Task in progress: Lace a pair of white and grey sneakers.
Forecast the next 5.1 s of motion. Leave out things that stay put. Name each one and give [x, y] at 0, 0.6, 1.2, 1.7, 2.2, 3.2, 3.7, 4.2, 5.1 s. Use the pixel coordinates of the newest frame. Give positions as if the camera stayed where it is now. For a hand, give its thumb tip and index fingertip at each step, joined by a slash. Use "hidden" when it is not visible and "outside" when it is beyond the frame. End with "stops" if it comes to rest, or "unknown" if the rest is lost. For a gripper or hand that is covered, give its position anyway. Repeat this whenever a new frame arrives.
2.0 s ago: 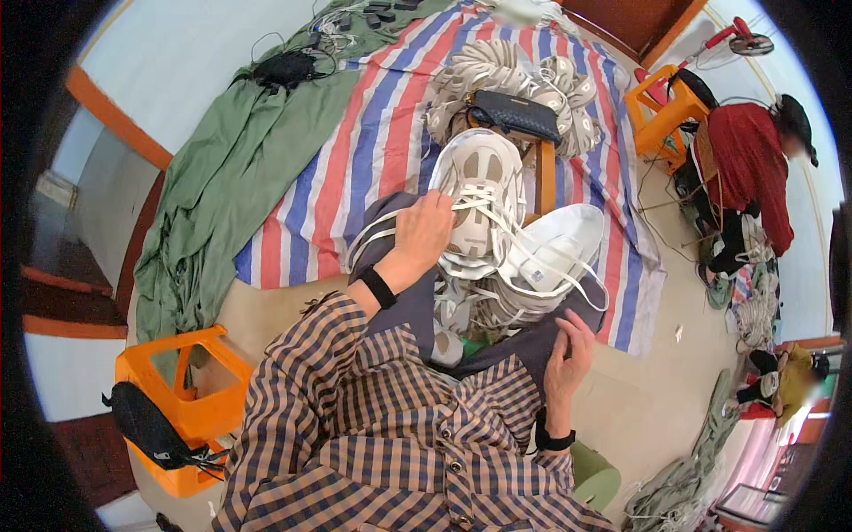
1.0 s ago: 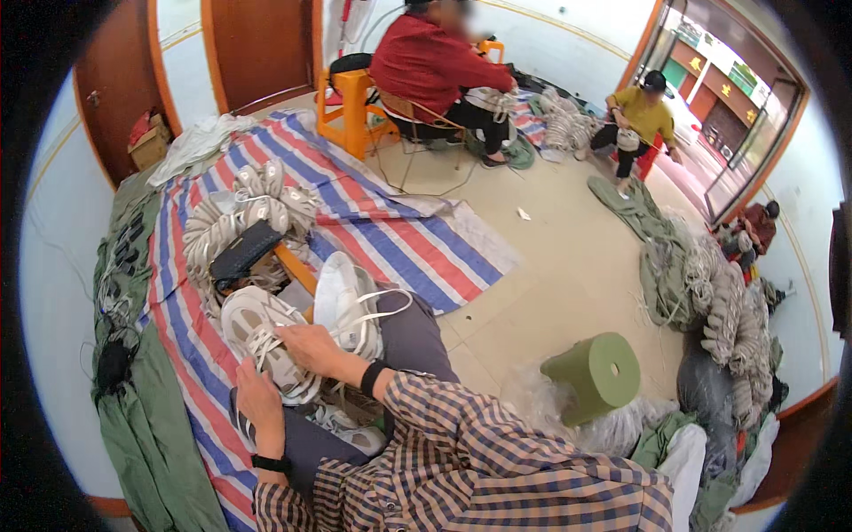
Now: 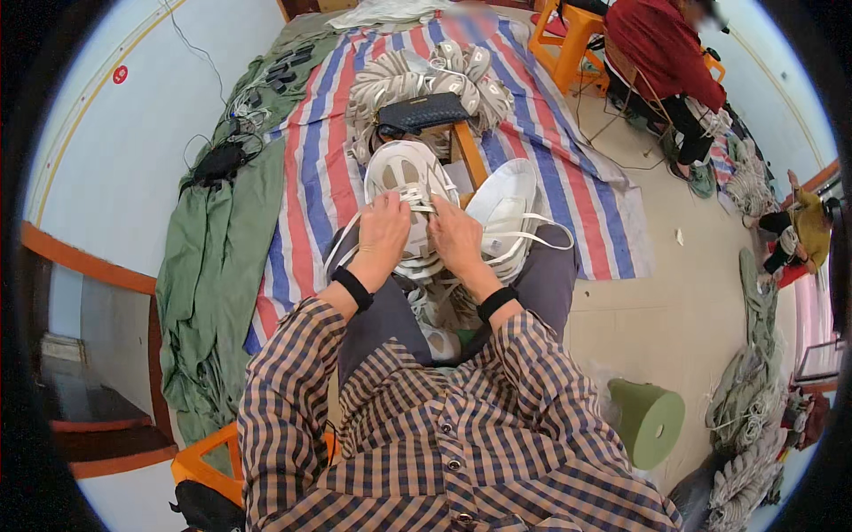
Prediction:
white shoelace: [418, 201] [403, 205] [401, 201] [401, 205] [401, 207] [409, 213] [404, 219] stops
left hand: [392, 226]/[397, 214] [422, 237]/[421, 224] [427, 220]/[423, 212] [427, 223]/[422, 207] [430, 221]/[432, 211] [432, 245]/[431, 251] [420, 289]/[419, 293] [420, 289]/[421, 291] [453, 315]/[453, 305]
right hand: [435, 218]/[436, 198] [440, 220]/[438, 197] [443, 221]/[438, 197] [442, 222]/[439, 197] [442, 222]/[441, 196] [444, 230]/[439, 199] [436, 268]/[422, 252] [439, 298]/[433, 289] [480, 267]/[475, 248]

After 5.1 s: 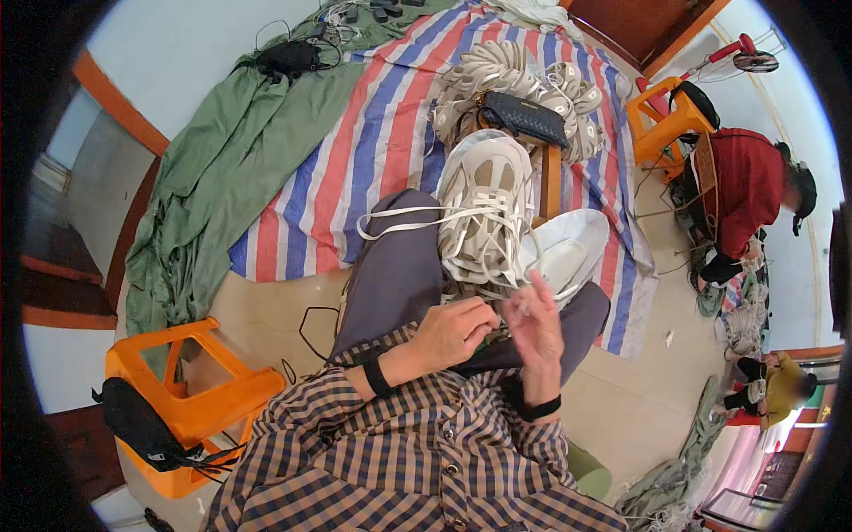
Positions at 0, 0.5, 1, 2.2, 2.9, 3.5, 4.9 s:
white shoelace: [485, 219] [497, 223] [506, 214] [517, 231] [512, 228] [509, 213] [522, 220]
left hand: [485, 328]/[491, 319] [452, 255]/[443, 222] [461, 220]/[459, 203] [488, 192]/[490, 183] [485, 204]/[488, 187] [475, 199]/[479, 196] [499, 232]/[508, 226]
right hand: [531, 296]/[531, 275] [527, 332]/[522, 317] [564, 319]/[565, 309] [639, 391]/[647, 380] [607, 334]/[607, 324] [543, 271]/[543, 260] [607, 292]/[599, 276]

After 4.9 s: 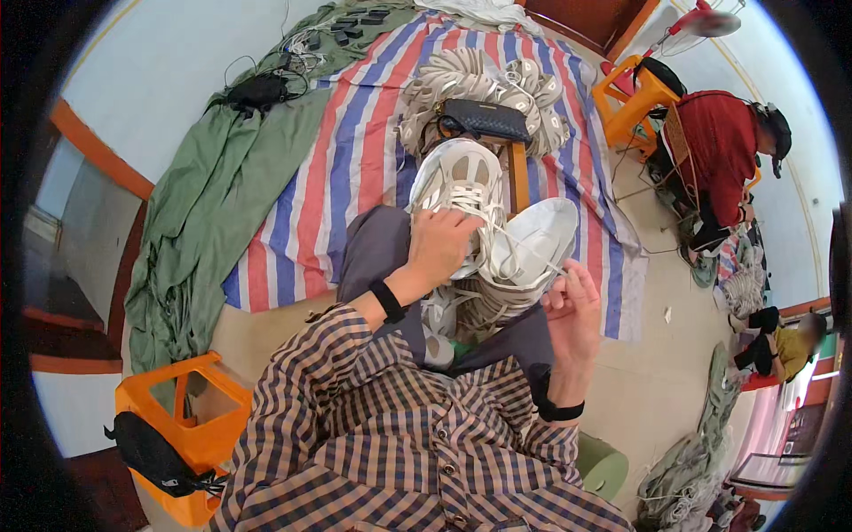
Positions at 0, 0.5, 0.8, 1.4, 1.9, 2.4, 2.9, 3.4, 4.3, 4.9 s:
white shoelace: [485, 218] [483, 218] [482, 218] [464, 219] [457, 227] [449, 242] [445, 244] [463, 220] stops
left hand: [466, 234]/[474, 227] [476, 233]/[479, 229] [476, 229]/[477, 229] [369, 298]/[368, 301] [370, 309]/[373, 311] [384, 314]/[384, 314] [383, 314]/[384, 314] [385, 311]/[387, 310] [448, 206]/[445, 194] [444, 194]/[442, 187]
right hand: [577, 275]/[567, 260] [548, 283]/[536, 270] [535, 282]/[524, 271] [521, 293]/[513, 285] [511, 282]/[509, 268] [471, 209]/[465, 195] [470, 198]/[458, 179] [509, 231]/[511, 212] [490, 271]/[500, 239] [495, 247]/[499, 225]

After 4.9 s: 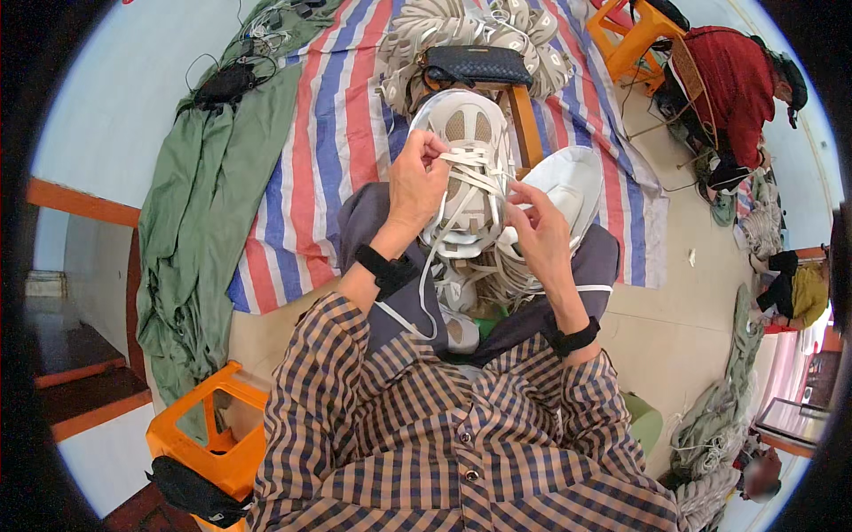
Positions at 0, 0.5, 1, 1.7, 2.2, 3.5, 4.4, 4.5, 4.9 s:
white and grey sneaker upper: [462, 170] [460, 171] [458, 167] [455, 154] [463, 168] stops
left hand: [441, 157]/[437, 150] [450, 177]/[451, 159] [447, 212]/[453, 190] [446, 201]/[448, 197] [430, 219]/[445, 199] [430, 321]/[439, 309] [311, 285]/[322, 281] [326, 287]/[330, 275] [371, 268]/[365, 240]
right hand: [510, 211]/[512, 186] [499, 199]/[497, 172] [524, 200]/[519, 179] [488, 199]/[489, 176] [502, 200]/[503, 169] [492, 166]/[493, 158] [487, 208]/[491, 198] [487, 209]/[492, 205] [529, 230]/[516, 224]

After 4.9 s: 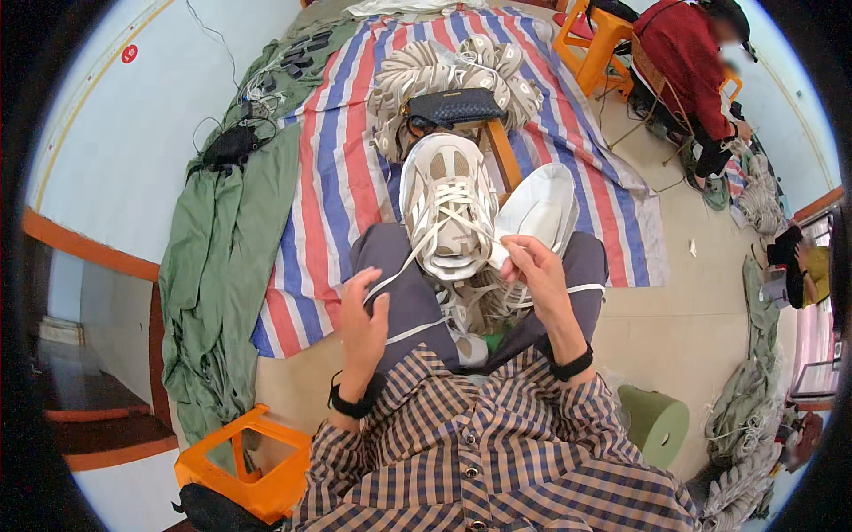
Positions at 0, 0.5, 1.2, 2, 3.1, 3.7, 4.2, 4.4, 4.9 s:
white shoelace: [451, 211] [449, 209] [451, 211] [478, 231] [449, 211] [421, 204] [421, 205] [424, 205] [452, 209]
left hand: [381, 298]/[373, 274] [394, 257]/[396, 242] [395, 230]/[390, 217] [426, 214]/[423, 208] [288, 334]/[289, 325] [315, 369]/[319, 359] [314, 360]/[318, 353] [316, 353]/[322, 346] [324, 301]/[333, 298]
right hand: [513, 246]/[502, 243] [579, 262]/[563, 253] [589, 273]/[580, 262] [489, 367]/[467, 365] [643, 279]/[641, 267] [603, 323]/[598, 320] [596, 324]/[594, 323] [603, 315]/[599, 315] [613, 269]/[610, 250]

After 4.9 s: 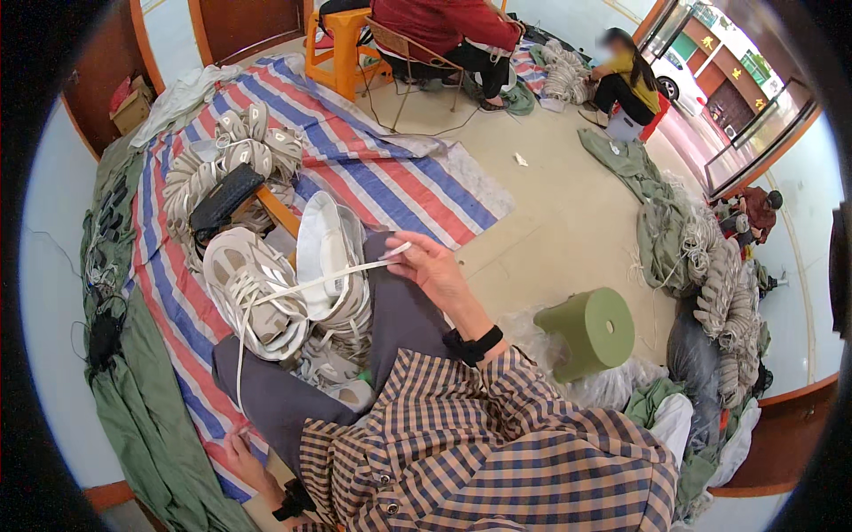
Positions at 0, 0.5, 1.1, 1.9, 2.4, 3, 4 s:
left hand: [234, 433]/[239, 426] [263, 401]/[265, 395] [282, 393]/[280, 394] stops
right hand: [413, 247]/[403, 232] [366, 277]/[370, 272] [276, 280]/[288, 292] [284, 272]/[289, 282] [281, 280]/[287, 280] [293, 275]/[292, 271] [290, 273]/[287, 268]

